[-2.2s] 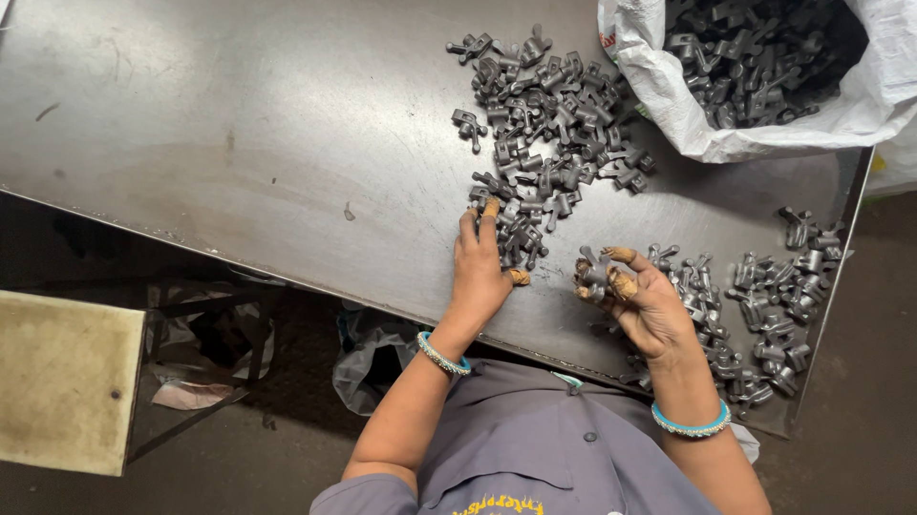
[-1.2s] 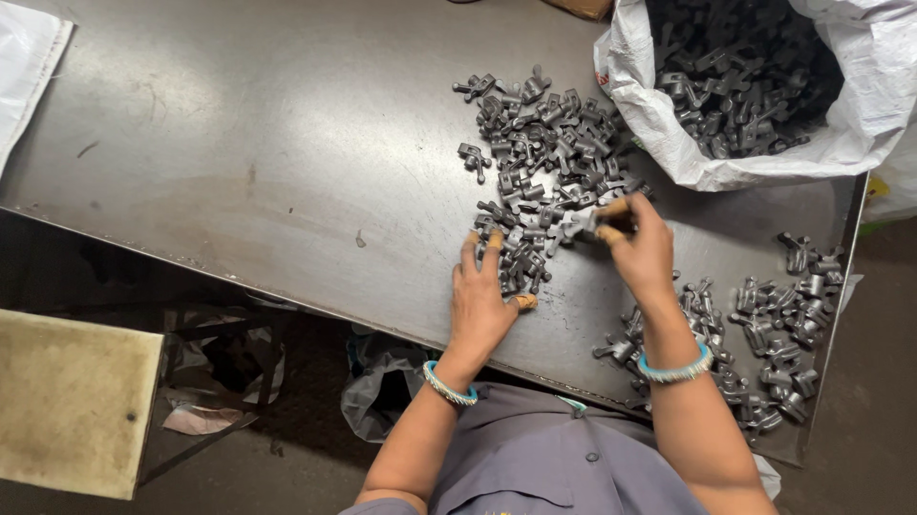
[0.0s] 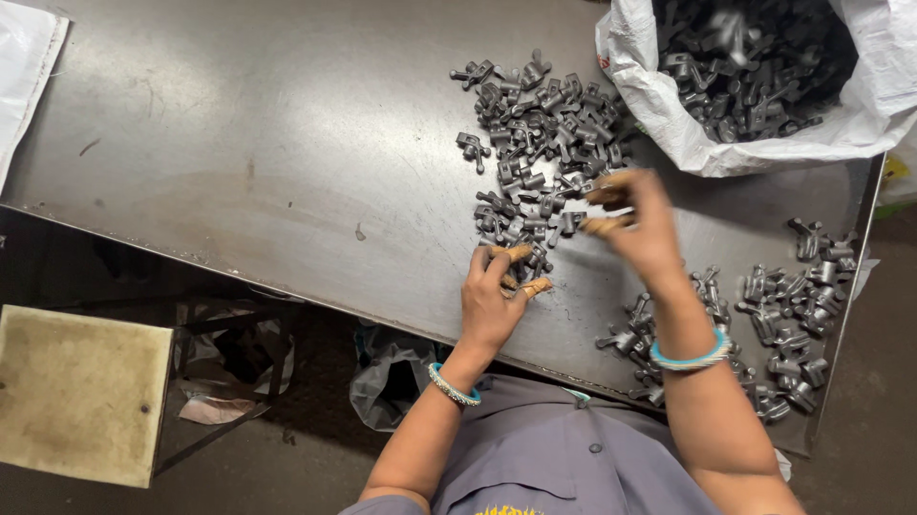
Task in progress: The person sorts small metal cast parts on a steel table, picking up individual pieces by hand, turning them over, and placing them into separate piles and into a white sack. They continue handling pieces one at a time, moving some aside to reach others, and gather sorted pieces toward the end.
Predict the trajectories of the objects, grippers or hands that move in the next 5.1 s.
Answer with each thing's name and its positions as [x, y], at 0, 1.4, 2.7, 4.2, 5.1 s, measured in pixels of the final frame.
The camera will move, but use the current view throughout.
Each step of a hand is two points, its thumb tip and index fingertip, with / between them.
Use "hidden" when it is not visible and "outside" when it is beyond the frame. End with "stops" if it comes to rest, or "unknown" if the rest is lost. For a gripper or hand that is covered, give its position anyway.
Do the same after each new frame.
grey cast metal lever: hidden hidden hidden [562, 298] [545, 284]
left hand: [536, 285]/[520, 254] [513, 281]/[489, 240] [513, 306]/[516, 251] [546, 298]/[549, 247] [527, 290]/[523, 250]
right hand: [590, 221]/[605, 180] [616, 222]/[631, 181] [566, 325]/[572, 294] [572, 305]/[566, 288] [569, 297]/[559, 291]

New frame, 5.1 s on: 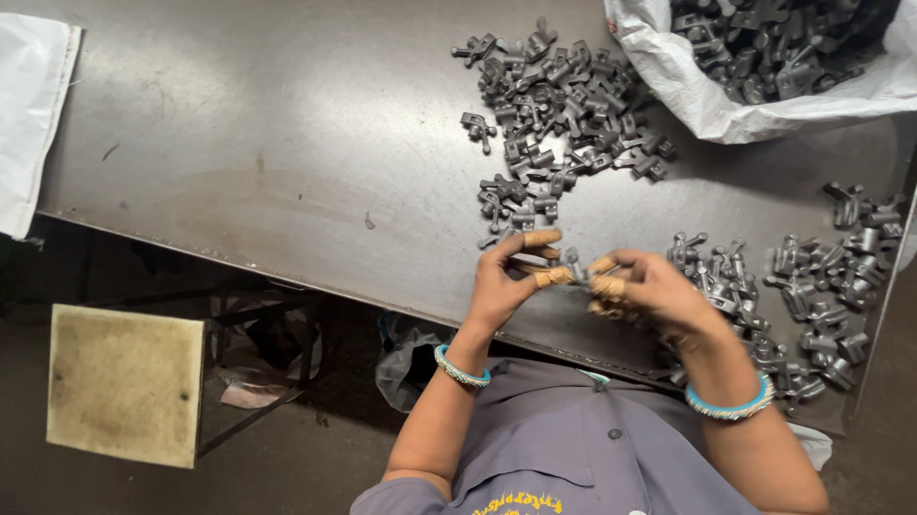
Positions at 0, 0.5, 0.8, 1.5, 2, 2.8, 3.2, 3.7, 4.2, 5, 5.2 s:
grey cast metal lever: hidden [545, 269] [577, 264] [581, 287] hidden hidden hidden hidden hidden hidden hidden
grey cast metal lever: hidden hidden [525, 248] [548, 245] [546, 249] [590, 278] [760, 59] hidden hidden hidden hidden
grey cast metal lever: hidden hidden hidden hidden hidden hidden hidden [549, 234] [595, 244] hidden hidden
grey cast metal lever: hidden hidden hidden hidden hidden [508, 264] [526, 276] [531, 284] stops
left hand: [559, 275]/[553, 234] [509, 265]/[497, 215] [525, 272]/[521, 232] [546, 286]/[552, 277] [497, 252]/[488, 217] [528, 273]/[516, 247] [547, 276]/[527, 245] [494, 214]/[498, 178] [547, 228]/[547, 208] [521, 226]/[517, 194] [528, 244]/[523, 206]
right hand: [602, 280]/[591, 273] [548, 287]/[534, 252] [588, 275]/[590, 244] [592, 276]/[583, 270] [548, 272]/[550, 226] [616, 281]/[596, 268] [649, 199]/[649, 163] [564, 249]/[563, 221] [604, 251]/[603, 228] [564, 253]/[563, 217] [546, 295]/[546, 259]

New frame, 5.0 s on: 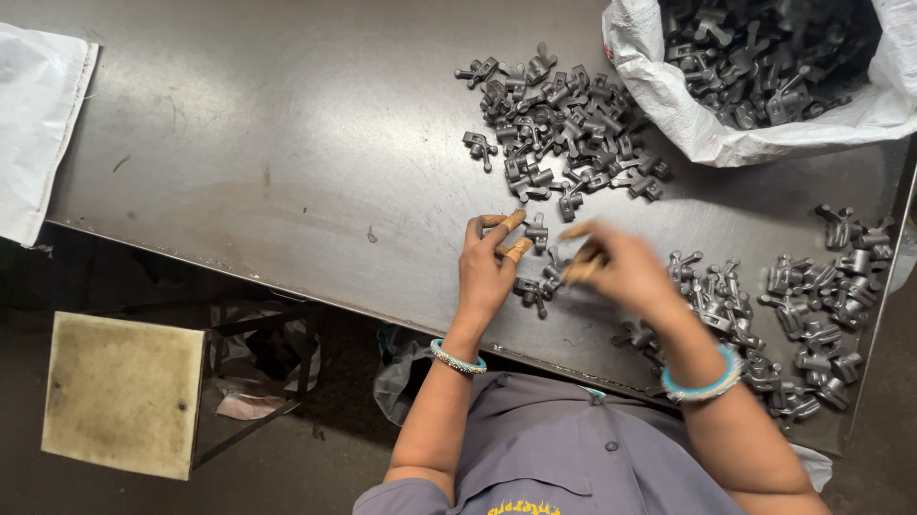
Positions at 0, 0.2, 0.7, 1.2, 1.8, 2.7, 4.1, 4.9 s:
grey cast metal lever: [556, 267] [553, 280] [596, 293] [763, 47] hidden hidden hidden hidden
grey cast metal lever: [534, 293] [534, 293] [534, 293] [534, 293] [534, 293] [534, 293] [534, 293] [559, 291]
grey cast metal lever: [534, 233] [535, 233] [540, 236] [563, 250] [582, 252] hidden hidden hidden
left hand: [525, 243]/[521, 211] [531, 260]/[527, 223] [536, 281]/[532, 232] [561, 279]/[554, 242] [564, 257]/[559, 223] [525, 192]/[528, 133] [525, 245]/[511, 219] [550, 273]/[560, 260]
right hand: [567, 270]/[566, 235] [549, 311]/[549, 276] [607, 297]/[615, 282] [671, 202]/[693, 156] [591, 254]/[590, 233] [547, 207]/[598, 153] [633, 225]/[648, 180] [594, 299]/[590, 276]

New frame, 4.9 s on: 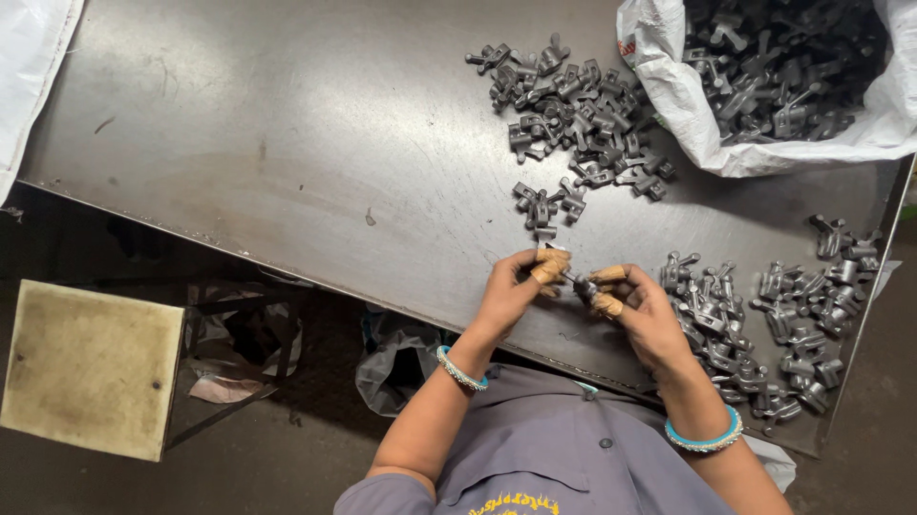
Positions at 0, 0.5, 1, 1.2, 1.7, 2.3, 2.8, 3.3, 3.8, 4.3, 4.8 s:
grey cast metal lever: [583, 288] [658, 180] hidden hidden hidden hidden hidden hidden hidden hidden hidden
grey cast metal lever: [572, 205] [572, 205] [582, 211] [590, 233] [581, 270] hidden hidden hidden hidden hidden hidden
grey cast metal lever: hidden hidden hidden hidden hidden [563, 237] [583, 250] [591, 254] hidden hidden hidden
grey cast metal lever: hidden hidden hidden hidden hidden hidden [556, 276] [556, 276] [546, 255] [580, 280] [586, 278]
left hand: [554, 270]/[565, 258] [557, 244]/[546, 222] [545, 232]/[538, 187] [552, 251]/[548, 207] [566, 260]/[573, 247] [529, 228]/[524, 209] [571, 242]/[575, 206] [579, 229]/[583, 218] [524, 226]/[533, 199] [544, 251]/[542, 217] [537, 253]/[537, 223]
right hand: [596, 298]/[593, 275] [671, 184]/[670, 174] [580, 211]/[593, 188] [585, 238]/[597, 211] [592, 272]/[584, 258] [542, 247]/[586, 213] [586, 265]/[604, 231] [595, 250]/[587, 236] [579, 282]/[538, 257] [584, 285]/[589, 267] [599, 278]/[585, 262]

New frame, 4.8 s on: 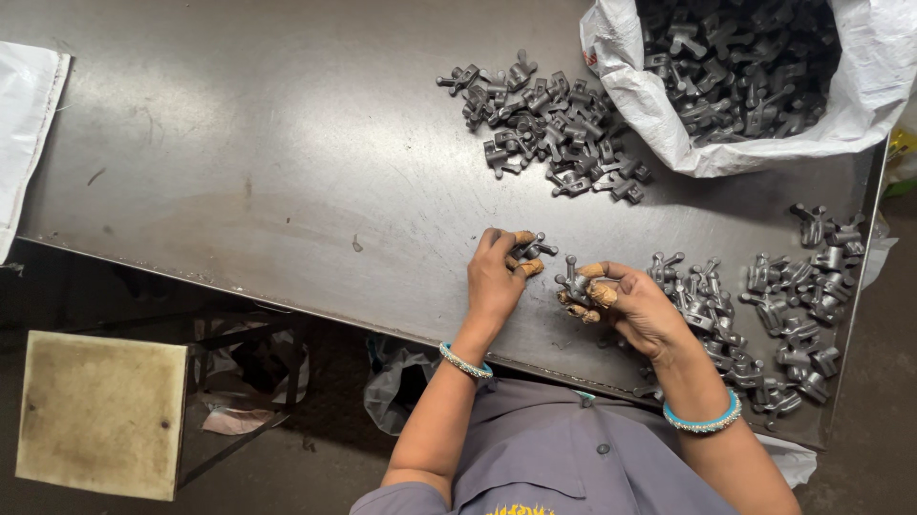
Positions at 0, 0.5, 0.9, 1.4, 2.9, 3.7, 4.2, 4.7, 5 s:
grey cast metal lever: [576, 285] [664, 321] hidden hidden hidden hidden hidden hidden hidden
grey cast metal lever: [534, 249] [547, 257] [562, 264] [569, 271] [663, 265] hidden hidden hidden hidden
bunch of cast metal levers: hidden hidden hidden [565, 149] [565, 149] [557, 150] [510, 194] [498, 193] [498, 193]
grey cast metal lever: hidden hidden hidden hidden hidden [603, 186] [539, 285] [545, 303] [570, 292]
left hand: [528, 264]/[524, 235] [535, 275]/[530, 252] [527, 255]/[530, 255] [542, 254]/[549, 236] [597, 292]/[597, 288] [600, 131]/[610, 89] [550, 204]/[557, 184] [511, 266]/[505, 239] [536, 278]/[545, 253]
right hand: [589, 284]/[575, 268] [677, 335]/[671, 311] [574, 297]/[594, 265] [568, 288]/[592, 256] [658, 277]/[668, 249] [610, 187]/[604, 140] [556, 283]/[544, 252] [552, 313]/[550, 283] [588, 294]/[576, 274]

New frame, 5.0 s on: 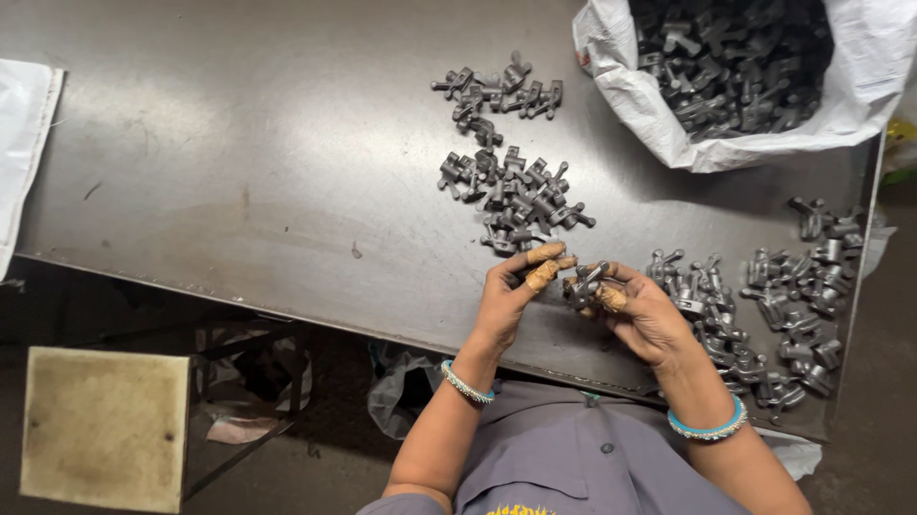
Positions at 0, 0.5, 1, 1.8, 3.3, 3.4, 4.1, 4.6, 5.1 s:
grey cast metal lever: [583, 286] [639, 199] hidden hidden hidden hidden hidden hidden hidden
grey cast metal lever: hidden [553, 253] [558, 247] [612, 200] hidden hidden hidden hidden hidden
grey cast metal lever: hidden hidden hidden [514, 248] [642, 104] [689, 12] hidden hidden hidden
grey cast metal lever: hidden hidden hidden hidden hidden hidden [546, 286] [566, 277] [644, 310]
left hand: [550, 273]/[558, 248] [517, 263]/[515, 246] [517, 261]/[502, 243] [533, 263]/[519, 237] [507, 257]/[501, 233] [515, 258]/[497, 230] [499, 270]/[507, 226] [499, 271]/[508, 225] [514, 277]/[509, 228]
right hand: [601, 288]/[589, 269] [648, 235]/[655, 181] [555, 258]/[565, 235] [624, 229]/[624, 175] [606, 188]/[617, 154] [563, 211]/[560, 177] [542, 296]/[548, 270] [571, 279]/[563, 264] [648, 316]/[650, 296]

